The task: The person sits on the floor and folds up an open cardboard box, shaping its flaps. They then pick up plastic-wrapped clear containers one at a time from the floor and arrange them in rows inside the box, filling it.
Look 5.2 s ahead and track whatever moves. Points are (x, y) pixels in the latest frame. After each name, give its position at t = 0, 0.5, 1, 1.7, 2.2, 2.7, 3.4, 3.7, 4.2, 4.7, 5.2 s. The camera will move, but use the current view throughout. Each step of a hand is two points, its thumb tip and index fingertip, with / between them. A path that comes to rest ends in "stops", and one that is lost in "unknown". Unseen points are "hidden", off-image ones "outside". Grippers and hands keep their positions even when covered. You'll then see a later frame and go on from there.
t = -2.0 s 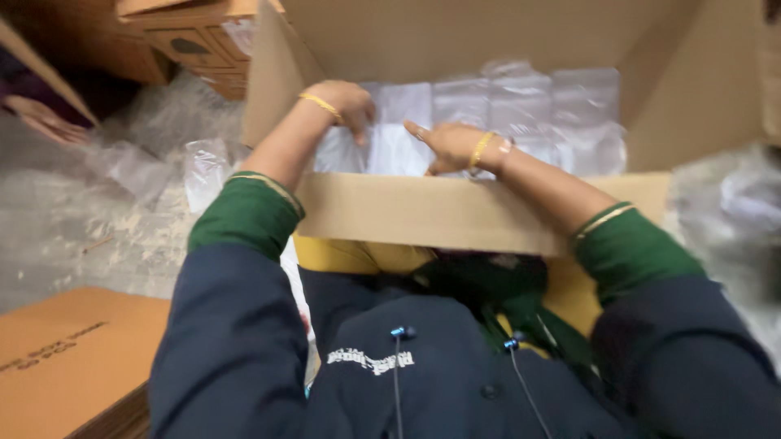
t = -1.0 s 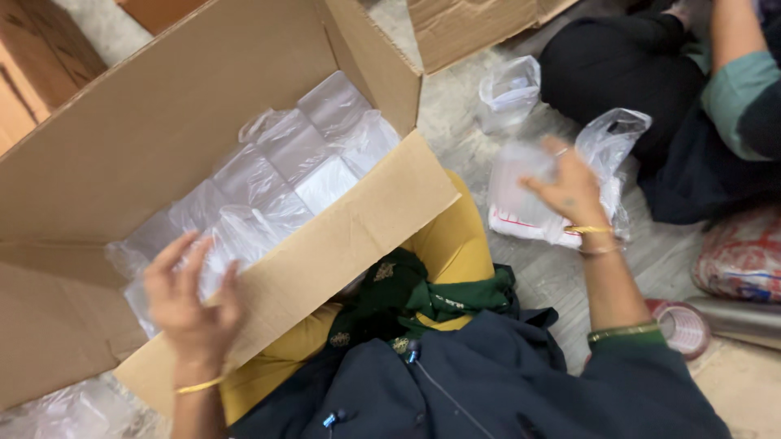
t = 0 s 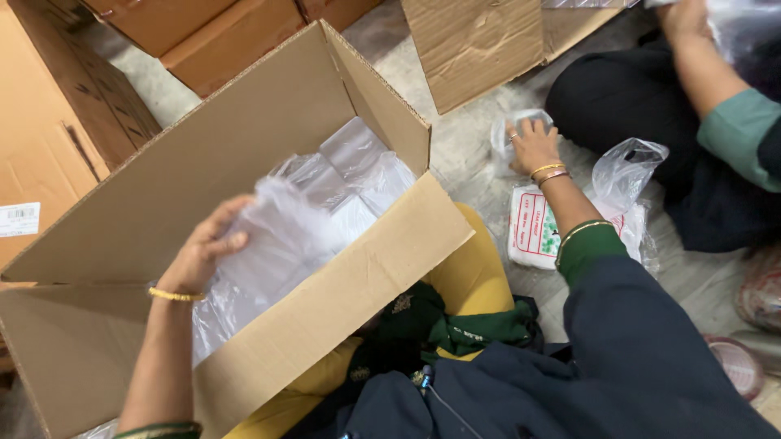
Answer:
plastic-wrapped clear container: (276, 238) (294, 255) stops
plastic-wrapped clear container: (517, 137) (571, 78) (356, 213) (335, 223) stops
plastic-wrapped clear container: (624, 177) (624, 177) (624, 177) (634, 163) (630, 144) (587, 210) (341, 153) (364, 113) (406, 166) (410, 166) (395, 168)
left hand: (254, 244)/(261, 209) (305, 250)/(309, 217) (299, 220)/(289, 205) outside (212, 387)/(194, 395) (286, 343)/(267, 351) (345, 140)/(328, 96) (367, 112)/(367, 82) (417, 182)/(392, 132) (436, 187)/(409, 136) (412, 169)/(395, 129)
right hand: (509, 162)/(505, 123) (570, 120)/(645, 62) (356, 196)/(356, 161) (604, 161)/(610, 143) (601, 154)/(609, 132) (573, 182)/(576, 148) (520, 177)/(567, 133) (504, 213)/(534, 176) (526, 168)/(564, 137) (509, 193)/(527, 167) (534, 188)/(569, 153)

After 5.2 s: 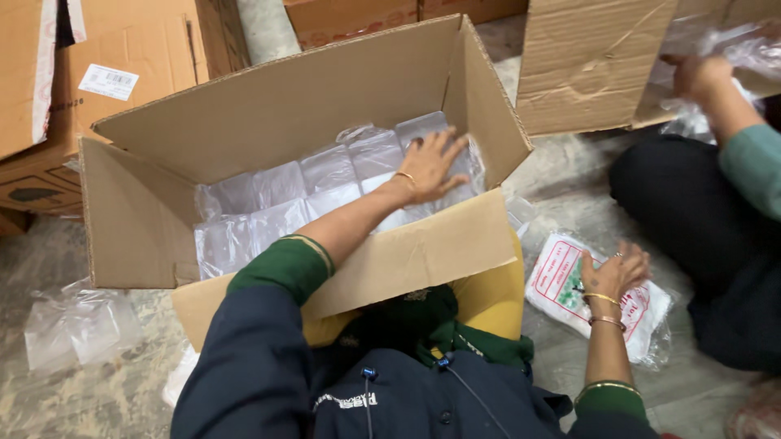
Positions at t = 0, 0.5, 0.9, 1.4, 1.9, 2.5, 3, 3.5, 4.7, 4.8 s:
plastic-wrapped clear container: (519, 213) (527, 204) (517, 225) (240, 156) (242, 184) (220, 190) (210, 190) (204, 186) (210, 192) (210, 192)
plastic-wrapped clear container: hidden hidden hidden hidden (632, 285) (632, 285) (632, 285) (636, 284) (289, 165) (287, 168)
left hand: (466, 179)/(464, 136) (414, 194)/(420, 169) (508, 255)/(542, 265) (264, 181)/(280, 127) (290, 201)/(257, 166) (266, 224)/(245, 190) (252, 228)/(232, 195) (242, 226)/(223, 196) (329, 203)/(321, 153) (328, 201)/(318, 149)
right hand: (569, 241)/(615, 221) (505, 209)/(525, 187) (564, 216)/(600, 190) (358, 222)/(361, 187) (367, 235)/(368, 202) (399, 281)/(393, 240) (482, 265)/(459, 256) (599, 274)/(652, 260) (376, 188)/(363, 183) (378, 187)/(369, 191)

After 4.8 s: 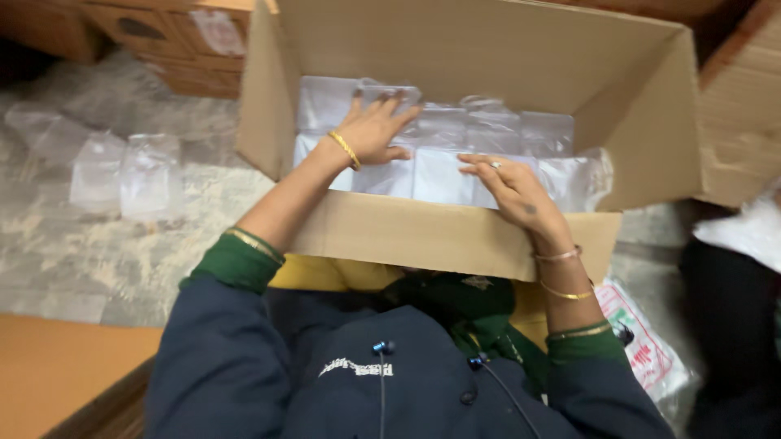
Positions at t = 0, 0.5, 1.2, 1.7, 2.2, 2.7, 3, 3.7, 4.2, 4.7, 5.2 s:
plastic-wrapped clear container: (151, 178) (151, 178) (213, 168) (440, 182) (468, 84) (467, 116) (446, 111) stops
left hand: (411, 158)/(424, 104) (170, 167)/(122, 154) (237, 186)/(179, 171) (351, 252)/(325, 144) (254, 225)/(229, 206) (253, 226)/(235, 216) (303, 221)/(292, 207) (334, 191)/(329, 182) (322, 188)/(319, 177) (324, 189)/(321, 179) (338, 188)/(334, 180)
right hand: (480, 167)/(465, 167) (497, 168)/(491, 149) (501, 170)/(504, 142) (411, 182)/(447, 102) (457, 140)/(455, 67) (447, 175)/(446, 119) (418, 178)/(424, 129) (537, 270)/(568, 260) (531, 266)/(564, 256) (534, 266)/(565, 256) (538, 268)/(569, 258)

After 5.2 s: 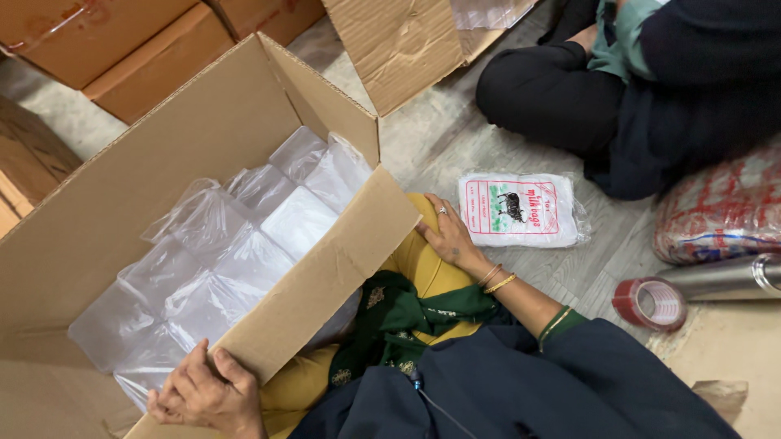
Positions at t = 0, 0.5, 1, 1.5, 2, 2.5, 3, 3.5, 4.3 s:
plastic-wrapped clear container: hidden hidden hidden hidden (452, 172) (433, 170) (430, 139) (425, 73) (295, 147)
left hand: (216, 353)/(208, 349) (218, 352)/(209, 346) (220, 349)/(210, 344) (232, 345)/(214, 339) (229, 347)/(212, 343) (244, 339)/(223, 331) (253, 322)/(229, 318) (259, 317)/(234, 313) outside
right hand: (418, 224)/(428, 193) (419, 223)/(430, 193) (420, 222)/(431, 192) (478, 221)/(495, 191) (473, 232)/(476, 196) (422, 188)/(431, 159) (405, 148)/(403, 142) (434, 119)/(431, 70) (289, 147)/(297, 104)

